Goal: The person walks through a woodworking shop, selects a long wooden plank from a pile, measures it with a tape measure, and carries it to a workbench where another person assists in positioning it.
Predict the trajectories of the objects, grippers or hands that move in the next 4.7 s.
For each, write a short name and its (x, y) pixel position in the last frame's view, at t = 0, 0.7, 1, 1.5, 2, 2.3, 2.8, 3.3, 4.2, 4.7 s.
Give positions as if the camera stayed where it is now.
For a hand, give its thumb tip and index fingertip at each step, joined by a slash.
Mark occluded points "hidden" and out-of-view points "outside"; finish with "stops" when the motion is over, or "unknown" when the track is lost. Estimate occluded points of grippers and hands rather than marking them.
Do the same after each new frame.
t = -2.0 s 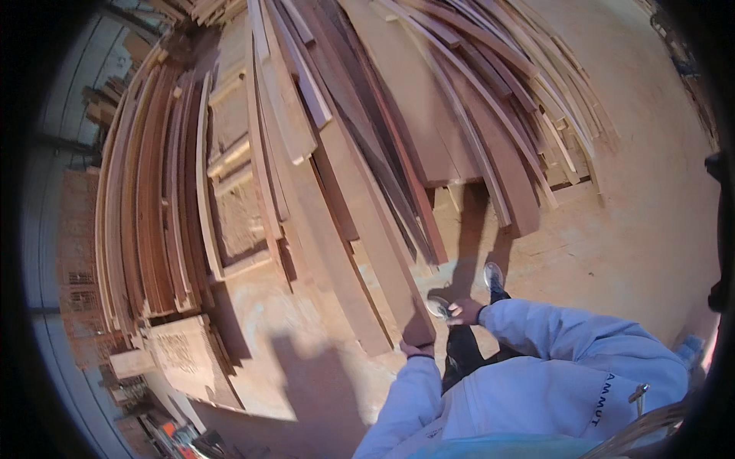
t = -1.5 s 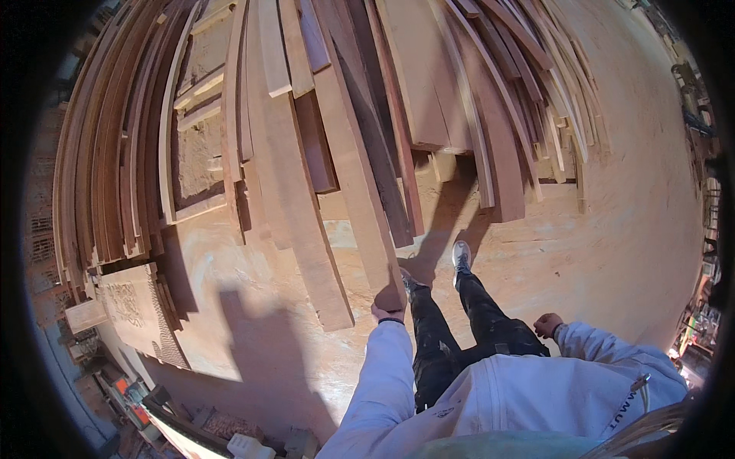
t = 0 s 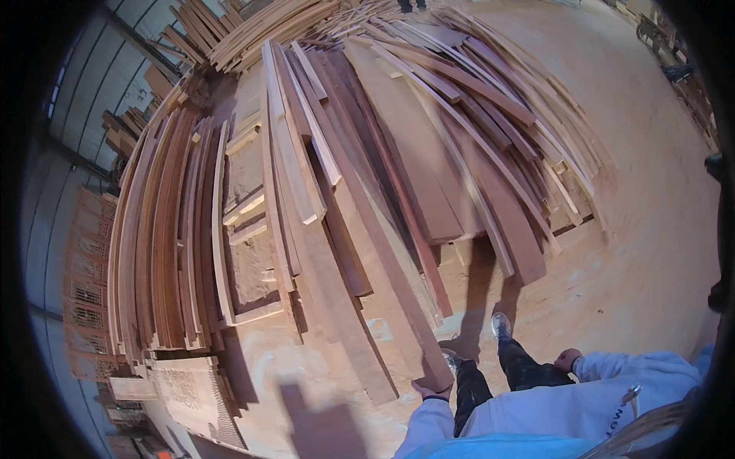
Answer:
long brown wooden plank: (370, 235) (372, 229) (383, 246) (351, 251) (343, 254) (345, 249) (347, 246) (353, 245) (363, 233) (356, 224)
left hand: (410, 382)/(425, 372) (422, 388)/(436, 376) (424, 397)/(439, 380) (392, 409)/(437, 390) (388, 403)/(429, 387) (396, 401)/(434, 382) (393, 395)/(422, 377) (395, 400)/(417, 387) (390, 396)/(400, 381) (381, 401)/(395, 382)
right hand: (555, 365)/(558, 366) (445, 321)/(429, 341) (451, 314)/(427, 334) (432, 309)/(398, 336) (413, 324)/(385, 345) (419, 318)/(392, 337) (416, 326)/(396, 342) (417, 325)/(397, 341) (561, 311)/(564, 315) (561, 311)/(558, 316)

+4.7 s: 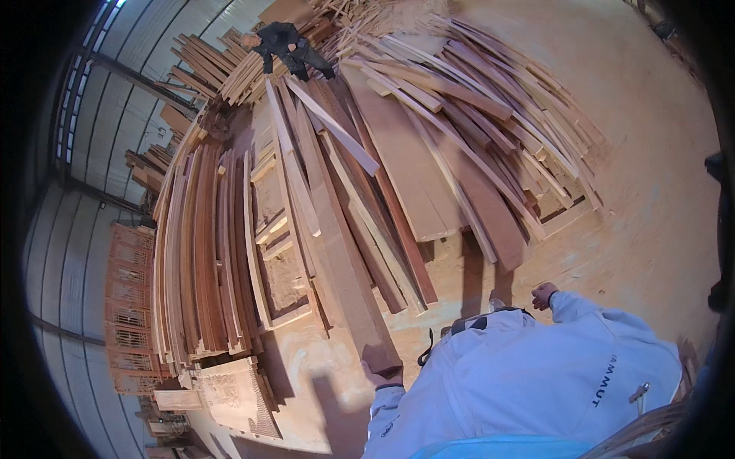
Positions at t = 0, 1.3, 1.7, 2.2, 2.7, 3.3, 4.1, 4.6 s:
long brown wooden plank: (335, 235) (337, 246) (349, 239) (352, 238) (354, 237) (359, 251) (353, 228) (356, 235)
blue and yellow tape measure: hidden hidden hidden hidden hidden hidden (551, 325) (460, 314)
left hand: (360, 362)/(373, 349) (392, 361)/(403, 356) (415, 354)/(417, 352) (416, 355)/(418, 355) (418, 358)/(419, 361) (420, 355)/(420, 358) (421, 347)/(417, 347) (421, 348)/(414, 348)
right hand: (533, 293)/(533, 298) (531, 321)/(535, 318) (524, 316)/(523, 312) (512, 315)/(508, 311) (471, 323)/(466, 320) unknown

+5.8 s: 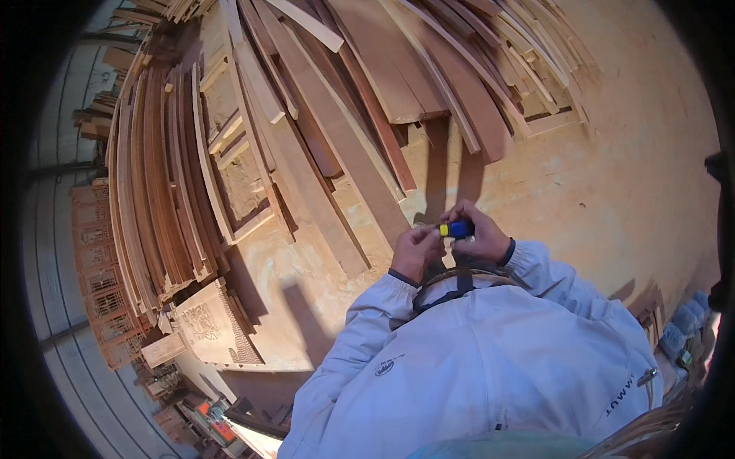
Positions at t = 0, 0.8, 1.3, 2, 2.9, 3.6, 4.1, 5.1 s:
blue and yellow tape measure: (457, 229) (527, 293) (445, 236) (441, 263) (425, 281) (425, 278) (446, 294) (461, 281)
left hand: (436, 232)/(441, 231) (273, 113)/(277, 115) (405, 164)/(411, 176) (319, 88)/(326, 92) (304, 85)/(307, 85) (308, 91)/(311, 90) (298, 86)/(303, 86) (312, 106)/(314, 103)
right hand: (451, 244)/(455, 219) (517, 283)/(514, 288) (433, 215)/(428, 227) (443, 258)/(439, 268) (421, 262)/(414, 271) (421, 265)/(415, 272) (441, 294)/(439, 299) (459, 273)/(456, 280)

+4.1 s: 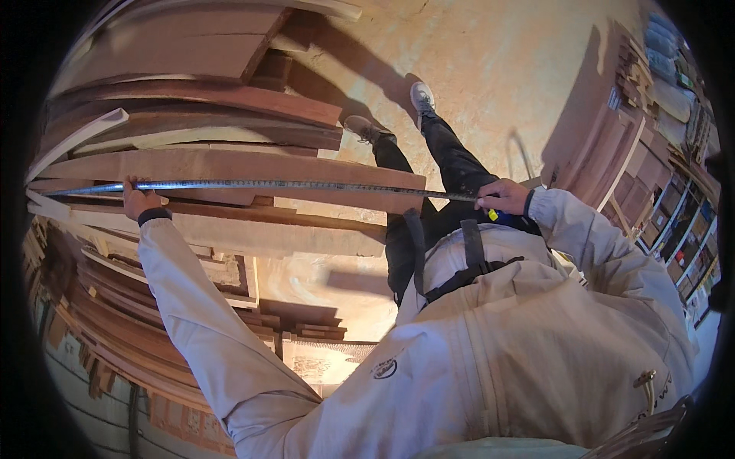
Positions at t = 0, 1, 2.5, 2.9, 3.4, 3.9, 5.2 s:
blue and yellow tape measure: (497, 215) (503, 189) (530, 118) hidden hidden hidden hidden
left hand: (127, 182)/(130, 176) (151, 192)/(149, 187) (432, 176)/(433, 167) (401, 236)/(409, 237) (403, 240)/(405, 235) (429, 236)/(435, 237) (368, 253)/(373, 251)
right hand: (481, 204)/(480, 209) (483, 169)/(482, 176) (510, 112)/(510, 109) (526, 131)/(525, 123) (526, 126)/(517, 111) (519, 123)/(508, 116) (447, 199)/(450, 194)

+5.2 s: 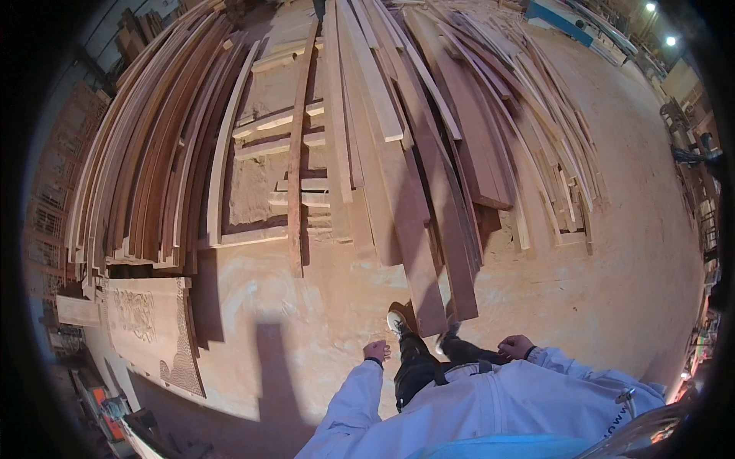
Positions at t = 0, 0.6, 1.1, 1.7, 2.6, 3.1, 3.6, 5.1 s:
long brown wooden plank: (399, 184) (399, 184) (399, 184) (398, 174) (389, 161) (384, 162) (378, 171) (370, 138)
left hand: (384, 340)/(387, 344) (381, 280)/(384, 288) (377, 267)/(384, 272) (386, 287)/(399, 292) (397, 305)/(407, 312) (389, 309)/(398, 318) (374, 309)/(388, 313) (409, 326)/(390, 326)
right hand: (501, 347)/(500, 349) (465, 337)/(462, 344) (451, 330)/(454, 338) (454, 334)/(440, 335) (434, 332)/(425, 329) (426, 337)/(418, 332) (416, 340)/(410, 342) (421, 320)/(408, 327)

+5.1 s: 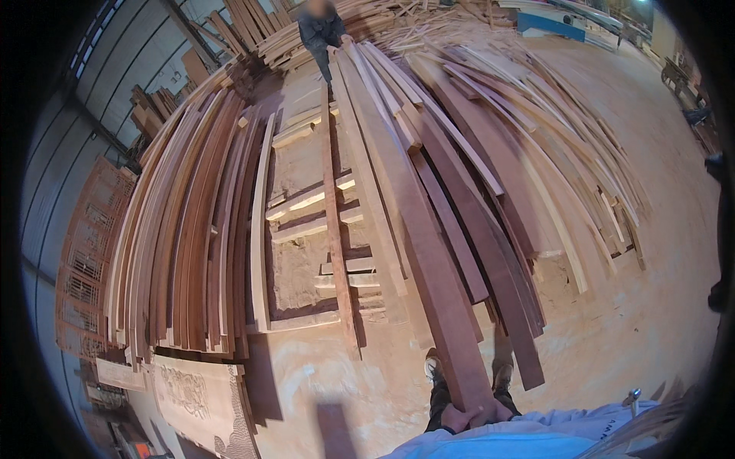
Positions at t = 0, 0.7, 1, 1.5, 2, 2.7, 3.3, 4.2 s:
long brown wooden plank: (419, 229) (403, 223) (365, 228) (356, 225) (328, 239) (345, 257) (356, 238) (356, 238)
wide reddish-brown wooden board: (422, 243) (422, 243) (422, 243) (422, 243) (422, 243) (422, 243) (422, 243) (431, 258)
left hand: (480, 408)/(460, 408) (467, 378)/(446, 374) (406, 366)/(392, 364) (386, 353)/(376, 350) (366, 359)/(349, 356) (383, 351)/(381, 349) (357, 371)/(350, 370) (431, 391)/(437, 394)
right hand: (490, 395)/(478, 403) (489, 365)/(470, 375) (419, 363)/(411, 375) (398, 354)/(393, 363) (427, 355)/(430, 355) (446, 312)/(454, 293) (446, 315)/(452, 294) (492, 340)/(481, 346)

